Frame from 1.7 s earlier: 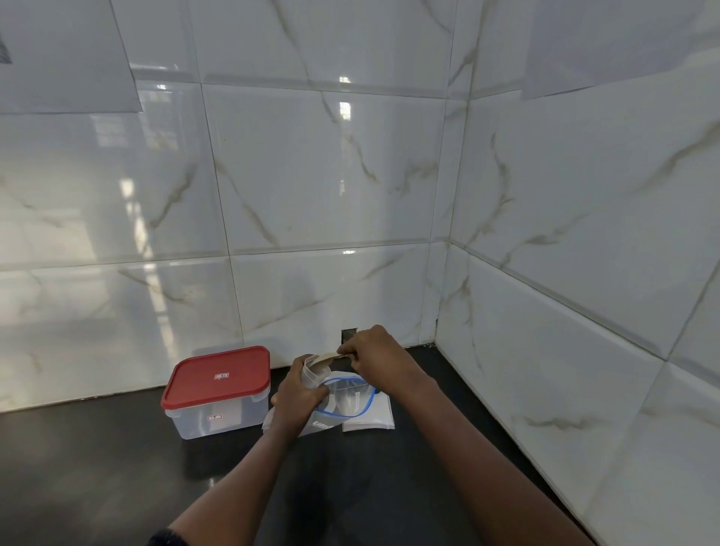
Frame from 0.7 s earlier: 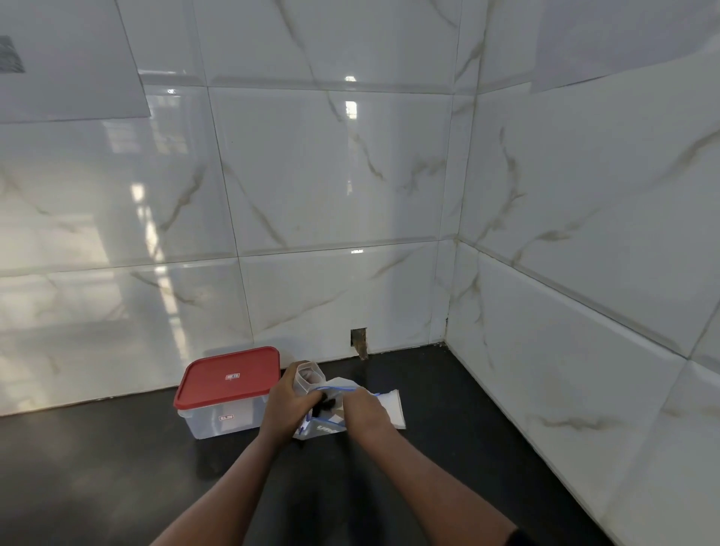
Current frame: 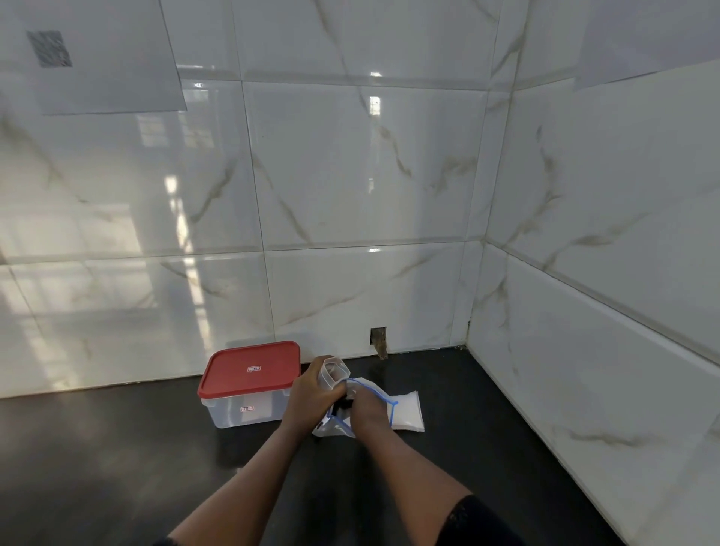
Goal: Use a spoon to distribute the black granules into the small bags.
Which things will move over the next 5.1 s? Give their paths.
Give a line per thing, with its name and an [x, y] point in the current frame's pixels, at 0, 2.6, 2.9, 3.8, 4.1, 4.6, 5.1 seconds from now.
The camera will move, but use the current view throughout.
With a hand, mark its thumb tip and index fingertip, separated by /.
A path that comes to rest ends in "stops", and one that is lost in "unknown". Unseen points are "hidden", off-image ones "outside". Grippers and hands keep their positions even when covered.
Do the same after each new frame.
wooden spoon: hidden hidden hidden [358, 435] [360, 436] [364, 430] [387, 396]
large blue-zip bag of black granules: [347, 410] hidden [347, 412] [355, 418] [359, 419] [360, 418] [356, 410]
small clear zip bag: [333, 373] hidden [330, 375] [338, 388] [341, 391] [341, 388] [333, 370]

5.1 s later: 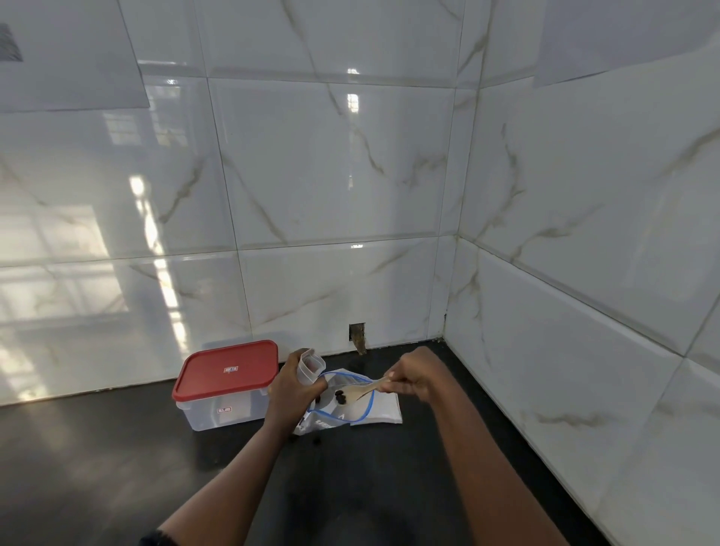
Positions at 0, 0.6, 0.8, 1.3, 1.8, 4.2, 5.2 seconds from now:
wooden spoon: [362, 390] [337, 351] [331, 349] [344, 351] [338, 403] [320, 422] [357, 426]
large blue-zip bag of black granules: [333, 405] [337, 401] [338, 402] [338, 404] [326, 408] [320, 418] [343, 413]
small clear zip bag: [309, 367] [310, 368] [308, 370] [308, 372] [304, 372] [305, 378] [325, 378]
left hand: [327, 379]/[312, 351] [325, 380]/[311, 352] [323, 380]/[309, 354] [325, 382]/[311, 358] [321, 383]/[309, 360] [324, 392]/[314, 365] [337, 391]/[326, 365]
right hand: [393, 379]/[384, 381] [358, 348]/[352, 344] [353, 341]/[344, 333] [368, 337]/[361, 335] [351, 388]/[347, 381] [325, 407]/[324, 403] [380, 404]/[377, 399]

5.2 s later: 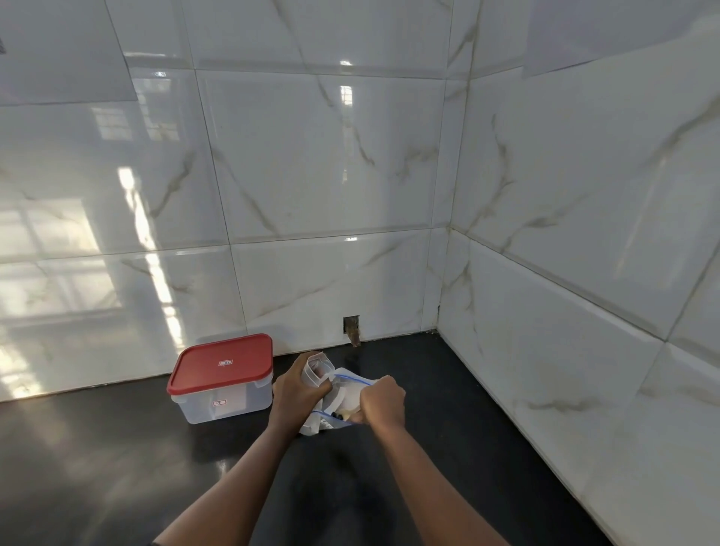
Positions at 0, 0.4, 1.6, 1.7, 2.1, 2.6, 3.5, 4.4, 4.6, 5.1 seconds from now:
wooden spoon: [351, 415] [364, 413] [353, 348] [351, 347] [344, 348] [355, 388] hidden [361, 458] stops
large blue-zip bag of black granules: [336, 403] [342, 403] [347, 399] [347, 398] [347, 397] [341, 398] [323, 410] [324, 428] stops
small clear zip bag: [318, 369] [322, 372] [324, 367] [323, 367] [321, 367] [317, 365] [324, 357] [389, 368] [390, 371] [390, 364]
left hand: [331, 381]/[320, 357] [337, 385]/[325, 359] [339, 380]/[327, 354] [337, 380]/[327, 356] [336, 380]/[325, 355] [335, 376]/[323, 352] [338, 370]/[335, 342] [373, 342]/[378, 343] stops
right hand: [373, 394]/[370, 389] [378, 390]/[379, 391] [377, 337]/[365, 337] [372, 334]/[362, 332] [373, 335]/[361, 333] [377, 366]/[369, 364] [334, 417]/[334, 407] [412, 353]/[408, 349] [416, 362]/[411, 356] [410, 354]/[407, 352]

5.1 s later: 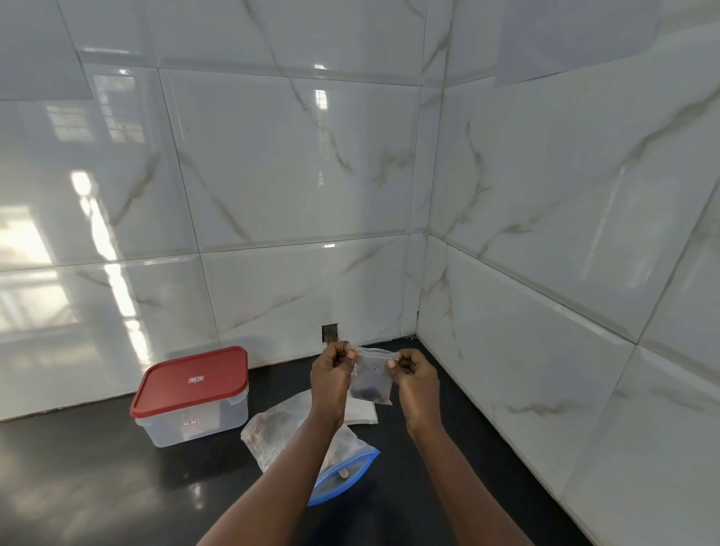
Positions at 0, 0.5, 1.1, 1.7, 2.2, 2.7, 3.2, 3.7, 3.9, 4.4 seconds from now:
small clear zip bag: [371, 375] [369, 373] [368, 375] [368, 376] [375, 378] [397, 381] [424, 405] [421, 409] [412, 402] [426, 408]
left hand: [351, 355]/[359, 353] [363, 352]/[365, 355] [370, 359]/[369, 353] [362, 357]/[365, 347] [362, 354]/[363, 350] [373, 356]/[380, 359] [407, 385]/[409, 382] [395, 383]/[393, 377] [372, 379]/[375, 371] [350, 380]/[349, 373]
right hand: [391, 363]/[389, 362] [382, 356]/[383, 355] [380, 357]/[377, 354] [388, 358]/[385, 354] [397, 364]/[393, 364] [423, 373]/[415, 366] [441, 390]/[437, 388] [440, 393]/[445, 390] [412, 388]/[410, 383] [376, 402]/[376, 400]

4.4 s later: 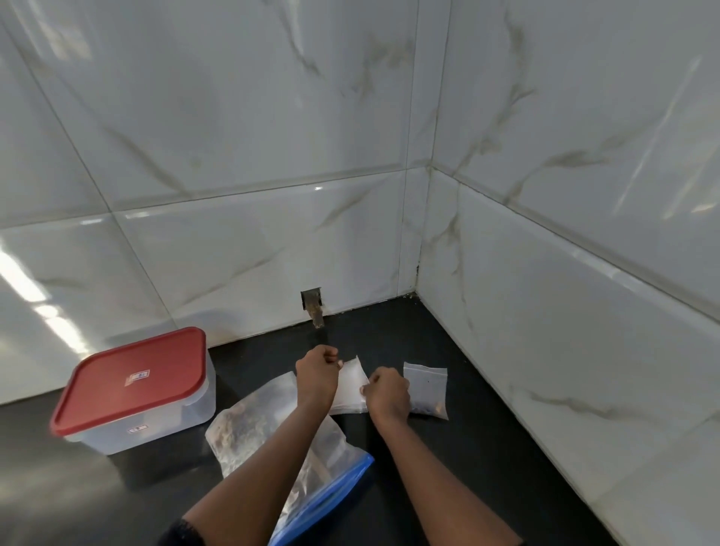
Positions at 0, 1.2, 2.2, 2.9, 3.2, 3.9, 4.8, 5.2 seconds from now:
large blue-zip bag of black granules: [283, 450] [283, 450] [283, 450] [283, 450] [283, 450] [271, 430] [254, 425] [261, 392]
small clear zip bag: [349, 384] [342, 370] [331, 372] [324, 392] [306, 397] [254, 390] [222, 405] [219, 378]
left hand: [336, 361]/[335, 351] [336, 356]/[343, 375] [341, 384]/[331, 365] [345, 412]/[327, 358] [329, 412]/[306, 369] [269, 413]/[254, 363] [240, 441]/[232, 380] [236, 407]/[227, 353]
right hand: [368, 383]/[369, 380] [347, 365]/[348, 358] [350, 366]/[332, 345] [326, 394]/[320, 375] [341, 478]/[340, 426] [292, 439]/[296, 427] [272, 424]/[270, 402] [270, 400]/[269, 389]

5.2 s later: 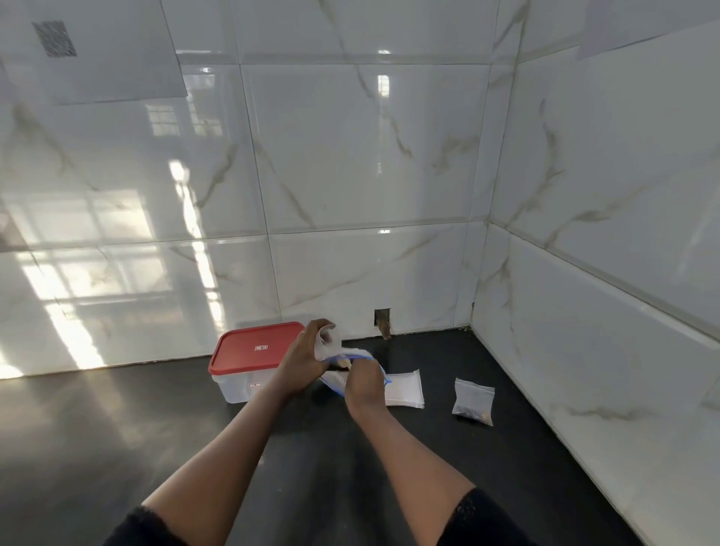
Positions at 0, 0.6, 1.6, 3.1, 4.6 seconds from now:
large blue-zip bag of black granules: [344, 370] [343, 389] [343, 389] [344, 389] [349, 394]
small clear zip bag: [327, 342] [326, 358] [327, 356] [330, 359] [339, 365]
left hand: [336, 364]/[334, 327] [330, 379]/[328, 341] [340, 380]/[333, 343] [340, 385]/[334, 348] [346, 391]/[342, 355]
right hand: [354, 372]/[351, 367] [338, 407]/[334, 401] [350, 396]/[345, 386] [348, 400]/[347, 392] [366, 404]/[365, 398]

